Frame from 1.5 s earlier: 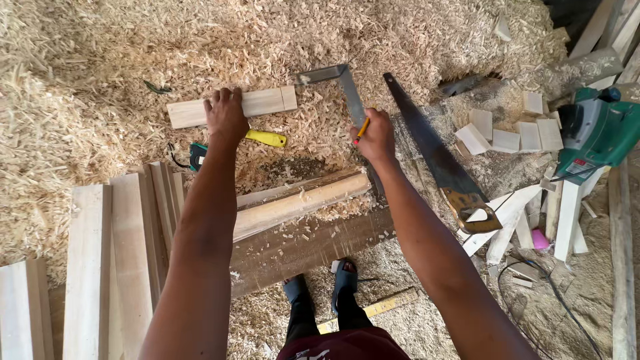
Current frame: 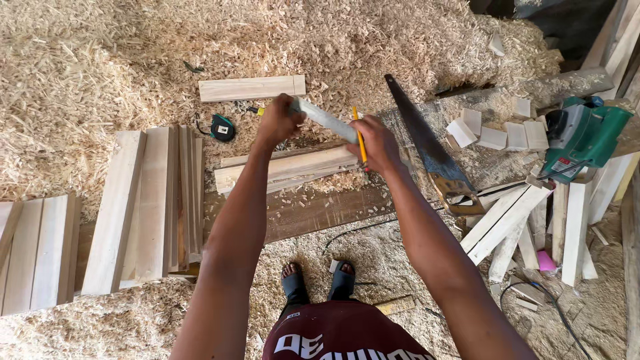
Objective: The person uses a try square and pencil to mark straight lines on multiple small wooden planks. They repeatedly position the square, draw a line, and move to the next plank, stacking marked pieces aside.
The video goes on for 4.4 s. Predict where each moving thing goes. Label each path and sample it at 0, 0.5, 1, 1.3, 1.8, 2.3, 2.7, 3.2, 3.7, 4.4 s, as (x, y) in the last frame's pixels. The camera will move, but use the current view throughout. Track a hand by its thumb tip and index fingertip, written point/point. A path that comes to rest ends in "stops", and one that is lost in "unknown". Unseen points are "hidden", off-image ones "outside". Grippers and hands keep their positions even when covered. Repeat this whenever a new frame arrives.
metal try square: (322, 117) (314, 130) (318, 134) (314, 133) stops
yellow pencil: (359, 136) (360, 150) (344, 167) (344, 171) (344, 170) (345, 170) (346, 171) (346, 172) (359, 141) (355, 172)
left hand: (304, 114)/(298, 106) (309, 158)/(315, 146) (320, 180)/(318, 160) (317, 184)/(322, 161) stops
right hand: (348, 150)/(353, 127) (351, 138)/(363, 136) (325, 166)/(324, 171) (325, 172)/(325, 173) (323, 167)/(324, 172) (326, 166)/(326, 171) (327, 165)/(327, 171) (333, 163)/(331, 170) (350, 129)/(343, 132) (344, 163)/(348, 169)

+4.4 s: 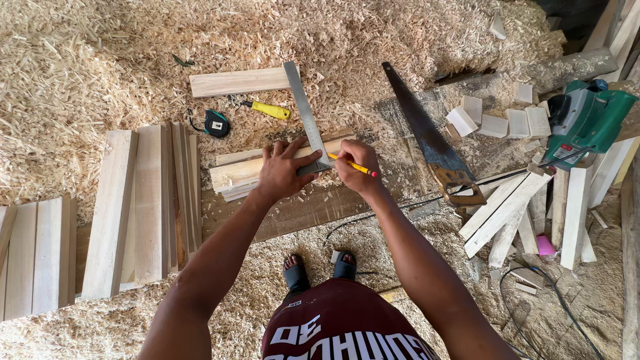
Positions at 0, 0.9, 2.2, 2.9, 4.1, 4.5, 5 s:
metal try square: (309, 123) (309, 123) (310, 123) (312, 121) (335, 95) (324, 75) (328, 79)
yellow pencil: (353, 165) (358, 164) (337, 154) (347, 162) (361, 146) (346, 121) (349, 126)
small wooden plank: (284, 163) (285, 163) (285, 163) (285, 162) (230, 82) (231, 74) (236, 66)
left hand: (316, 181)/(321, 156) (314, 182)/(320, 157) (317, 182)/(320, 156) (289, 173)/(307, 151) (238, 95)/(255, 74) (239, 89)/(256, 68) (239, 80)/(259, 61)
right hand: (342, 156)/(346, 162) (332, 148)/(338, 157) (319, 160)/(322, 168) (330, 157)/(328, 157) (346, 137)/(344, 137) (333, 109)/(329, 110) (337, 114)/(334, 114)

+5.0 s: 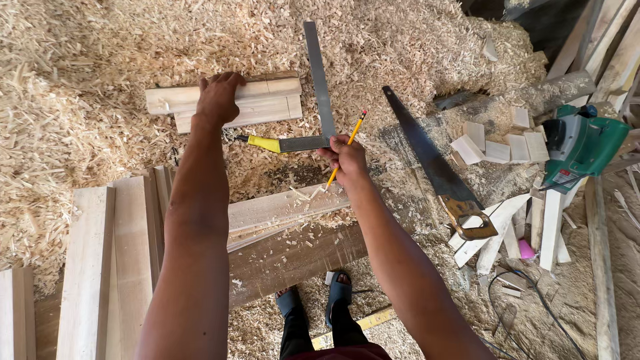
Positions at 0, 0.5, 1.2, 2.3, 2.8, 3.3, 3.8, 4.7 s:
metal try square: (323, 101) (328, 110) (349, 111) (344, 119) (321, 145) (315, 150) stops
yellow pencil: (346, 150) (354, 159) (373, 161) (369, 168) (350, 192) (342, 200) (341, 200) (363, 168)
small wooden plank: (285, 207) (285, 207) (285, 207) (285, 207) (285, 207) (305, 223) stops
left hand: (224, 103)/(246, 81) (244, 111)/(258, 82) (333, 196)/(297, 168) (314, 202)/(295, 163) (290, 203)/(271, 148) (315, 216)/(323, 177) (310, 215)/(324, 183) (313, 214)/(324, 183)
right hand: (334, 137)/(330, 138) (340, 147)/(338, 148) (359, 150)/(358, 151) (354, 154)/(354, 156) (334, 180)/(333, 184) (327, 189)/(326, 192) (324, 191)/(325, 193) (358, 158)/(351, 162)

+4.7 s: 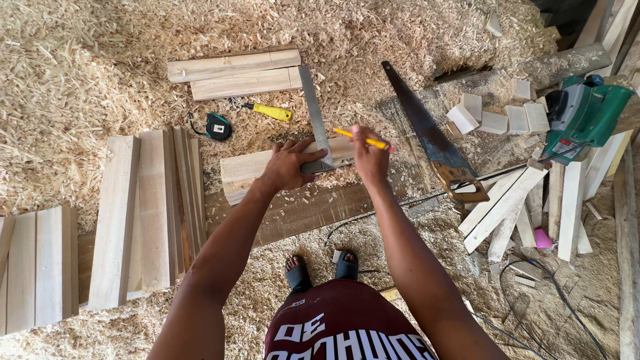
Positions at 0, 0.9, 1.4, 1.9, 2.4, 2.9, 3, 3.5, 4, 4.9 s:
metal try square: (318, 124) (317, 123) (316, 122) (317, 120) (318, 121) (318, 120) (318, 121) (317, 120) (317, 122) (277, 83)
yellow pencil: (362, 139) (350, 157) (347, 168) (361, 147) (350, 166) (349, 152) (354, 155) (335, 131) (323, 139) (295, 71)
small wooden plank: (289, 160) (288, 159) (289, 156) (290, 156) (289, 156) (290, 157) (289, 157) (290, 157) (288, 159) (250, 95)
left hand: (316, 184)/(326, 155) (317, 184)/(325, 155) (316, 181)/(326, 153) (315, 180)/(326, 151) (316, 179)/(326, 151) (314, 180)/(326, 152) (315, 180)/(326, 152) (310, 178)/(326, 151) (309, 178)/(327, 151) (249, 109)/(273, 83)
right hand: (356, 129)/(351, 134) (340, 151)/(338, 146) (339, 161)/(338, 159) (350, 140)/(344, 138) (340, 160)/(337, 154) (335, 146)/(333, 140) (340, 149)/(337, 149) (340, 141)/(340, 136) (339, 161)/(334, 135) (306, 98)/(303, 69)

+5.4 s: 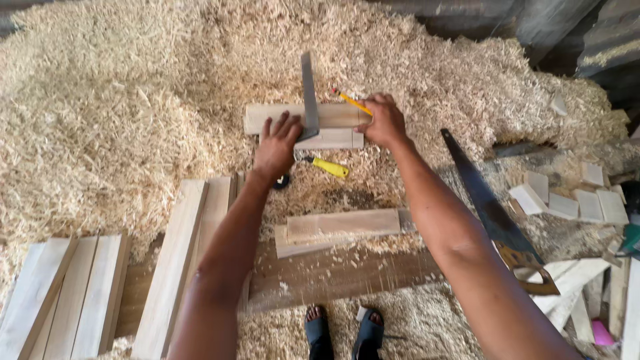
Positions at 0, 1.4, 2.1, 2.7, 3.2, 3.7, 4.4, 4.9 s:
metal try square: (311, 108) (350, 129) (382, 209) (380, 234) (382, 240) stops
yellow pencil: (352, 102) (372, 112) (392, 188) (401, 206) (402, 209) (428, 202) (406, 216) (403, 220)
left hand: (282, 146)/(300, 125) (328, 140)/(347, 124) (345, 172)/(366, 151) (375, 203)/(368, 178) (375, 210)/(368, 183) stops
right hand: (353, 131)/(359, 101) (372, 124)/(373, 106) (381, 201)/(385, 198) (378, 218)/(380, 220) (381, 227)/(381, 228) (419, 193)/(408, 202) (395, 203)/(391, 200) (391, 208)/(388, 201)

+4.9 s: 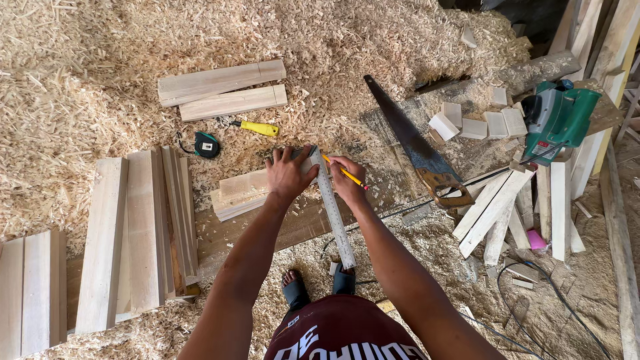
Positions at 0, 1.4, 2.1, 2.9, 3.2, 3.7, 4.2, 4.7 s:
metal try square: (329, 198) (329, 197) (330, 195) (325, 161) (319, 141) (307, 150) (298, 103) (268, 56)
yellow pencil: (345, 172) (354, 170) (346, 161) (318, 161) (317, 149) (313, 157) (305, 112) (271, 64)
small wooden plank: (279, 179) (280, 179) (281, 177) (282, 176) (279, 177) (279, 177) (260, 128) (227, 75)
left hand: (318, 169)/(309, 146) (318, 169)/(309, 145) (319, 169)/(310, 146) (315, 184)/(303, 146) (300, 189)/(273, 141) (292, 192)/(278, 161) (281, 146)/(270, 123) (247, 97)/(239, 79)
right hand: (333, 163)/(329, 157) (340, 157)/(336, 160) (334, 171)/(336, 180) (325, 179)/(336, 170) (322, 171)/(337, 141) (319, 185)/(321, 159) (311, 141)/(313, 112) (280, 93)/(280, 67)

